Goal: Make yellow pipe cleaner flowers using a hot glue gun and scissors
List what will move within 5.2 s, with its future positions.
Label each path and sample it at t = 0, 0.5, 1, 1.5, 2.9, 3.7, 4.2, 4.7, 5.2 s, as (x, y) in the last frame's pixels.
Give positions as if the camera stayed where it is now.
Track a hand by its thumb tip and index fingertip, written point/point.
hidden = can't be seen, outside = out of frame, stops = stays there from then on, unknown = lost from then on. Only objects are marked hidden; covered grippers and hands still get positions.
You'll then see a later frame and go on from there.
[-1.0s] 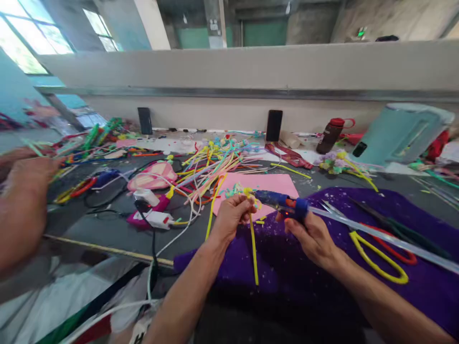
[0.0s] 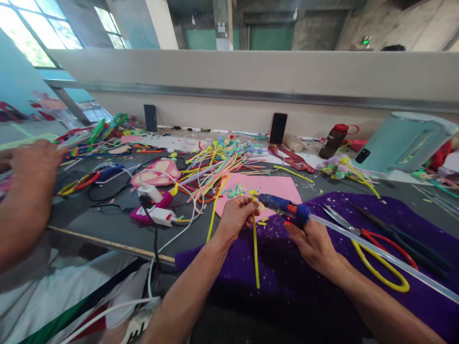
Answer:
blue hot glue gun: (285, 207) (285, 206) (285, 207) (285, 208) (285, 207) (285, 207) (292, 190) (289, 203) (280, 203)
yellow pipe cleaner flower with stem: (255, 230) (254, 231) (254, 230) (254, 230) (253, 230) (253, 231) (250, 236) (250, 243) (258, 248)
left hand: (260, 203)/(257, 208) (260, 203)/(257, 208) (259, 202)/(256, 208) (259, 202)/(256, 208) (259, 203)/(256, 209) (258, 201)/(255, 208) (259, 203)/(257, 211) (264, 209)/(262, 218) (273, 215)/(272, 224)
right hand: (290, 225)/(290, 227) (289, 223)/(287, 219) (288, 225)/(284, 216) (288, 224)/(286, 221) (289, 224)/(286, 218) (288, 225)/(284, 215) (298, 197)/(299, 211) (298, 204)/(301, 205) (279, 219)/(278, 216)

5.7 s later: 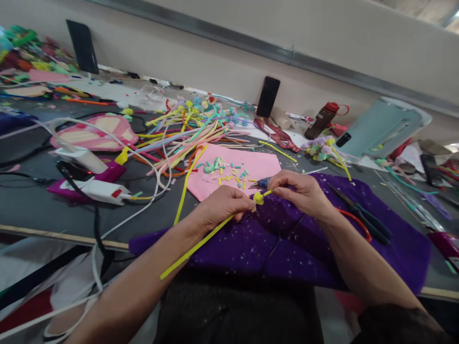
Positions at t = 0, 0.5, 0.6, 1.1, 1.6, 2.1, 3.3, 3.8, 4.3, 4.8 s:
yellow pipe cleaner flower with stem: (214, 231) (212, 233) (212, 233) (212, 233) (212, 234) (213, 234) (234, 225) (244, 226) (244, 228) (241, 227)
left hand: (256, 206)/(251, 215) (257, 213)/(255, 221) (257, 213)/(255, 221) (256, 213)/(255, 221) (257, 213)/(254, 221) (257, 213)/(254, 221) (258, 194)/(253, 204) (257, 196)/(256, 202) (256, 195)/(249, 204) (255, 195)/(248, 204)
right hand: (276, 191)/(272, 194) (268, 201)/(267, 204) (268, 201)/(267, 205) (267, 203)/(264, 206) (267, 202)/(264, 206) (267, 202)/(263, 206) (244, 209)/(242, 214) (246, 211)/(254, 223) (246, 213)/(253, 224) (247, 217)/(251, 224)

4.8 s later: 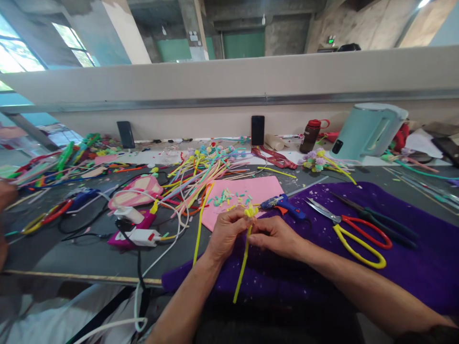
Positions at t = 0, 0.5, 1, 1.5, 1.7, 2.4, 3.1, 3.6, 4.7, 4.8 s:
yellow pipe cleaner flower with stem: (247, 248) (247, 258) (246, 258) (245, 258) (245, 259) (247, 248) (260, 248) stops
left hand: (253, 219)/(249, 227) (261, 228)/(257, 235) (260, 228)/(260, 233) (261, 228)/(261, 232) (261, 228)/(260, 233) (252, 218)/(248, 227) (253, 215)/(254, 214) (254, 217)/(254, 221) (255, 217)/(256, 223) (255, 216)/(252, 226)
right hand: (251, 239)/(256, 245) (271, 227)/(258, 222) (268, 224)/(261, 221) (269, 223)/(263, 223) (268, 222)/(262, 222) (250, 234)/(251, 240) (252, 226)/(257, 235) (249, 233)/(255, 242) (251, 231)/(257, 237) (250, 231)/(256, 236)

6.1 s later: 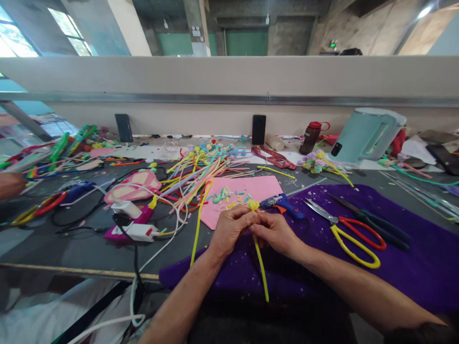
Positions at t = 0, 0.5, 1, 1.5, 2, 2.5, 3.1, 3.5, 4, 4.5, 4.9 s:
yellow pipe cleaner flower with stem: (257, 247) (257, 244) (248, 247) (250, 244) (246, 236) (218, 233) (222, 239) (233, 235) (247, 241) (247, 244) (243, 249)
short yellow pipe cleaner piece: hidden hidden hidden hidden (248, 226) (248, 226) (247, 225) (247, 210) (252, 209) (252, 211) (251, 214)
left hand: (257, 215)/(252, 226) (255, 213)/(253, 222) (260, 217)/(257, 226) (255, 214)/(253, 222) (242, 207)/(242, 213) (221, 200)/(224, 203) (230, 204)/(235, 206) (236, 207)/(238, 210) (251, 212)/(250, 218) (251, 215)/(249, 221) (250, 215)/(247, 224)
right hand: (250, 227)/(255, 235) (257, 219)/(261, 228) (264, 210)/(262, 213) (259, 215)/(257, 220) (245, 248)/(250, 260) (259, 226)/(261, 232) (250, 226)/(247, 225) (251, 211)/(252, 213) (256, 208)/(256, 211) (254, 214)/(255, 218) (255, 215)/(256, 219)

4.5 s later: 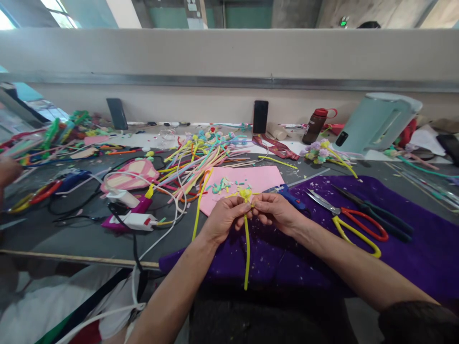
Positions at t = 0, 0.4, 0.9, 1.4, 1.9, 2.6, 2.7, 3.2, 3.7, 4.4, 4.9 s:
blue hot glue gun: (284, 191) (284, 191) (284, 191) (284, 191) (284, 191) (284, 191) (284, 191) (284, 191) (278, 192) (284, 166) (282, 168)
yellow pipe cleaner flower with stem: (247, 234) (243, 240) (243, 243) (245, 235) (239, 239) (237, 243) (237, 243) (234, 246) (229, 242) (227, 241) (233, 240)
left hand: (252, 205)/(250, 211) (251, 206)/(247, 215) (251, 208)/(248, 215) (250, 204)/(249, 212) (246, 201)/(251, 205) (249, 204)/(251, 214) (250, 203)/(252, 213) (249, 203)/(249, 211) (242, 201)/(243, 206) (242, 201)/(242, 205) (238, 198)/(242, 203)
right hand: (255, 204)/(255, 209) (255, 205)/(257, 209) (256, 207)/(256, 210) (257, 204)/(256, 206) (258, 203)/(258, 205) (258, 207)/(255, 208) (257, 206)/(255, 207) (257, 206)/(254, 206) (285, 199)/(293, 200) (295, 183)/(291, 181) (283, 198)/(281, 185)

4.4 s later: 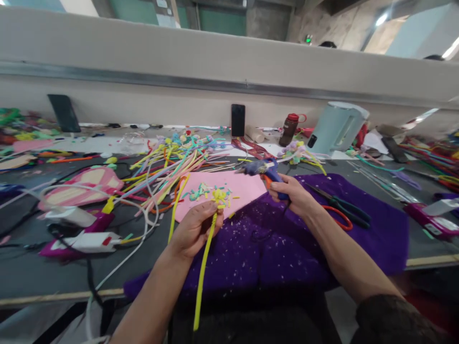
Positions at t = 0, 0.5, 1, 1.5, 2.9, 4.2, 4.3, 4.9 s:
blue hot glue gun: (263, 169) (260, 171) (255, 179) (256, 182) (253, 197) stops
yellow pipe cleaner flower with stem: (207, 252) (213, 250) (212, 248) (211, 247) (219, 242) stops
left hand: (221, 208)/(222, 212) (217, 205)/(222, 209) (212, 204)/(216, 209) (211, 202)/(212, 206) (214, 201)/(220, 206) (217, 203)/(222, 209) stops
right hand: (273, 185)/(270, 184) (262, 201)/(260, 189) (258, 208)/(258, 194) (261, 211)/(258, 196) (260, 217)/(259, 211) (260, 215)/(257, 211) (259, 215)/(257, 211) (258, 218)/(252, 207)

